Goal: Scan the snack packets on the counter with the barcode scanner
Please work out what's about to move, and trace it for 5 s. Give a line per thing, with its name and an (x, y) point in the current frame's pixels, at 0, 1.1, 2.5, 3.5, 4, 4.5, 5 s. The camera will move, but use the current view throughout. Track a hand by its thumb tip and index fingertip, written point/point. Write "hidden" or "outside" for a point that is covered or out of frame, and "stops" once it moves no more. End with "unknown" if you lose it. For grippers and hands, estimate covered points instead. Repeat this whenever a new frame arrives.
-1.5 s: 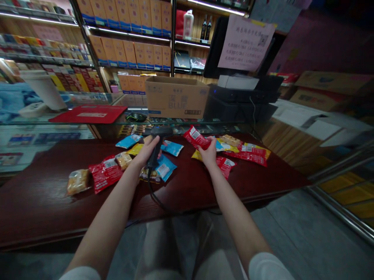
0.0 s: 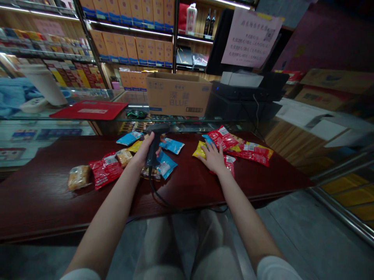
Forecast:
black barcode scanner: (154, 145) (162, 147) hidden (155, 144) (163, 150) (164, 149) (157, 148)
blue snack packet: (172, 145) (191, 138) (233, 139) stops
blue snack packet: (165, 166) (165, 166) (165, 166) (199, 136) (194, 136) stops
left hand: (155, 129)/(166, 139) (163, 136)/(174, 147) unknown
right hand: (199, 154)/(200, 148) (194, 147)/(198, 138) (199, 144)/(200, 137) (197, 140)/(201, 140) (194, 142)/(197, 137) stops

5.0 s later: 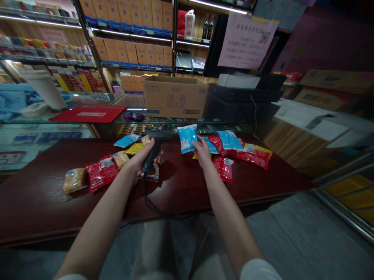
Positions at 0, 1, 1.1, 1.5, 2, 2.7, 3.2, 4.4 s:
black barcode scanner: (153, 150) (146, 150) (145, 151) (148, 154) (146, 150) (142, 144) (153, 151) (167, 157)
blue snack packet: (188, 138) (212, 143) (212, 144) (207, 153) (210, 163) stops
yellow cartoon snack packet: (153, 171) (153, 171) (153, 171) (153, 171) (153, 171) (186, 140) (202, 136) (190, 140)
left hand: (154, 138)/(161, 149) (147, 135)/(155, 145) (147, 136)/(153, 146) (151, 142)/(153, 153) unknown
right hand: (192, 141)/(195, 137) (209, 147)/(213, 138) (213, 150)/(216, 141) (211, 156)/(211, 146) (166, 161)/(168, 152) (195, 143)/(199, 141) (207, 140)/(202, 137) (204, 136)/(193, 136)

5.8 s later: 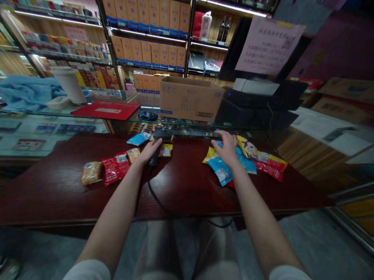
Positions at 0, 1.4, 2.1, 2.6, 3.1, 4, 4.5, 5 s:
black barcode scanner: (157, 148) hidden (155, 144) (146, 139) (141, 137) (152, 138) (168, 151) (173, 151)
clear-wrapped pastry: hidden (188, 150) (181, 154) (183, 150) (185, 148) (193, 144) (201, 141) (203, 144)
right hand: (213, 141)/(214, 134) (189, 153)/(188, 147) (182, 154)/(180, 149) (183, 151)/(184, 145) (185, 149)/(186, 143) (196, 145)/(193, 139) (202, 139)/(199, 137) (201, 140)/(198, 140)

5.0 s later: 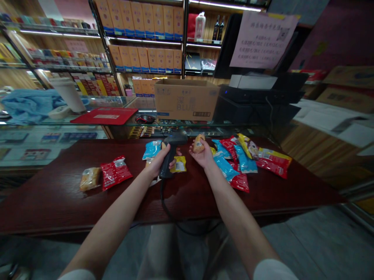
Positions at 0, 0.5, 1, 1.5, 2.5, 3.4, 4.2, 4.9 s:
black barcode scanner: (169, 153) (172, 158) (170, 159) (164, 154) (161, 154) (166, 153) (161, 154) (170, 154)
clear-wrapped pastry: (199, 144) (197, 145) (198, 145) (221, 135) (261, 146) (260, 161) stops
yellow snack packet: (179, 164) (179, 164) (179, 164) (179, 164) (179, 164) (179, 164) (184, 152) (195, 143)
left hand: (171, 143)/(180, 148) (176, 147)/(182, 153) (176, 148)/(182, 156) (168, 141)/(174, 149) (166, 140)/(171, 147) (170, 141)/(179, 146) (164, 138)/(173, 148) (173, 143)/(181, 154)
right hand: (198, 140)/(196, 140) (199, 142)/(197, 139) (201, 138)/(199, 138) (214, 137)/(223, 130) (255, 150)/(266, 139) (262, 168)/(275, 158) (186, 159)/(192, 147) (201, 142)/(202, 142)

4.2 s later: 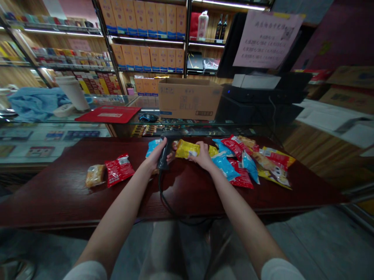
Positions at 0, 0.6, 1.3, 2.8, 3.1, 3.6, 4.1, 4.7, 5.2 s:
black barcode scanner: (165, 152) (174, 152) (177, 156) (157, 150) (161, 151) (160, 148) (175, 155) (173, 153) (173, 152)
yellow snack packet: (188, 150) (201, 141) (205, 137) (229, 140) (234, 142) stops
clear-wrapped pastry: (172, 142) (172, 142) (172, 142) (172, 142) (174, 144) (182, 137) (195, 138) stops
left hand: (167, 136)/(176, 146) (177, 141)/(184, 152) (181, 145)/(187, 155) (159, 137)/(165, 145) (163, 135)/(170, 144) (162, 133)/(171, 140) (178, 143)/(186, 151) (176, 141)/(182, 152) (174, 140)/(183, 150)
right hand: (189, 157)/(194, 146) (204, 141)/(205, 141) (206, 140)/(211, 145) (231, 141)/(230, 136) (180, 149)/(184, 140) (188, 146)/(188, 137) (199, 149)/(199, 139) stops

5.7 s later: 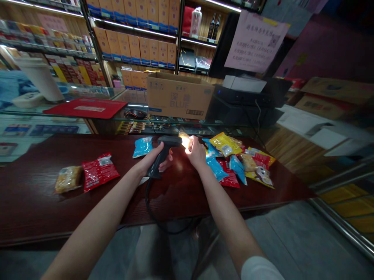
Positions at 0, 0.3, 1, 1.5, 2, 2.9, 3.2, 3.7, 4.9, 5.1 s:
black barcode scanner: (162, 154) (156, 151) (156, 150) (147, 148) (145, 146) (158, 154) (158, 153) (155, 151) (148, 148) (147, 147)
clear-wrapped pastry: (185, 140) (212, 131) (231, 140) (244, 147) stops
clear-wrapped pastry: (140, 169) (140, 169) (140, 169) (159, 162) (157, 159) (180, 144) (182, 144) (230, 138) (243, 158) (243, 158)
blue snack packet: (143, 146) (143, 146) (143, 146) (143, 146) (143, 146) (143, 146) (143, 146) (143, 146) (161, 149) (164, 154)
left hand: (165, 142)/(172, 153) (159, 139)/(165, 148) (156, 135)/(165, 145) (144, 130)/(154, 140) (143, 129)/(154, 141) (162, 140)/(168, 152) (163, 139)/(167, 149) (157, 136)/(164, 145) (147, 133)/(154, 144) (145, 133)/(152, 144)
right hand: (189, 148)/(189, 139) (211, 138)/(219, 130) (223, 141)/(228, 132) (165, 161)/(166, 156) (153, 168)/(161, 159) (176, 150)/(184, 141) (178, 149)/(185, 139) (229, 141)/(237, 135) (163, 150)/(169, 142) (163, 156)/(170, 145)

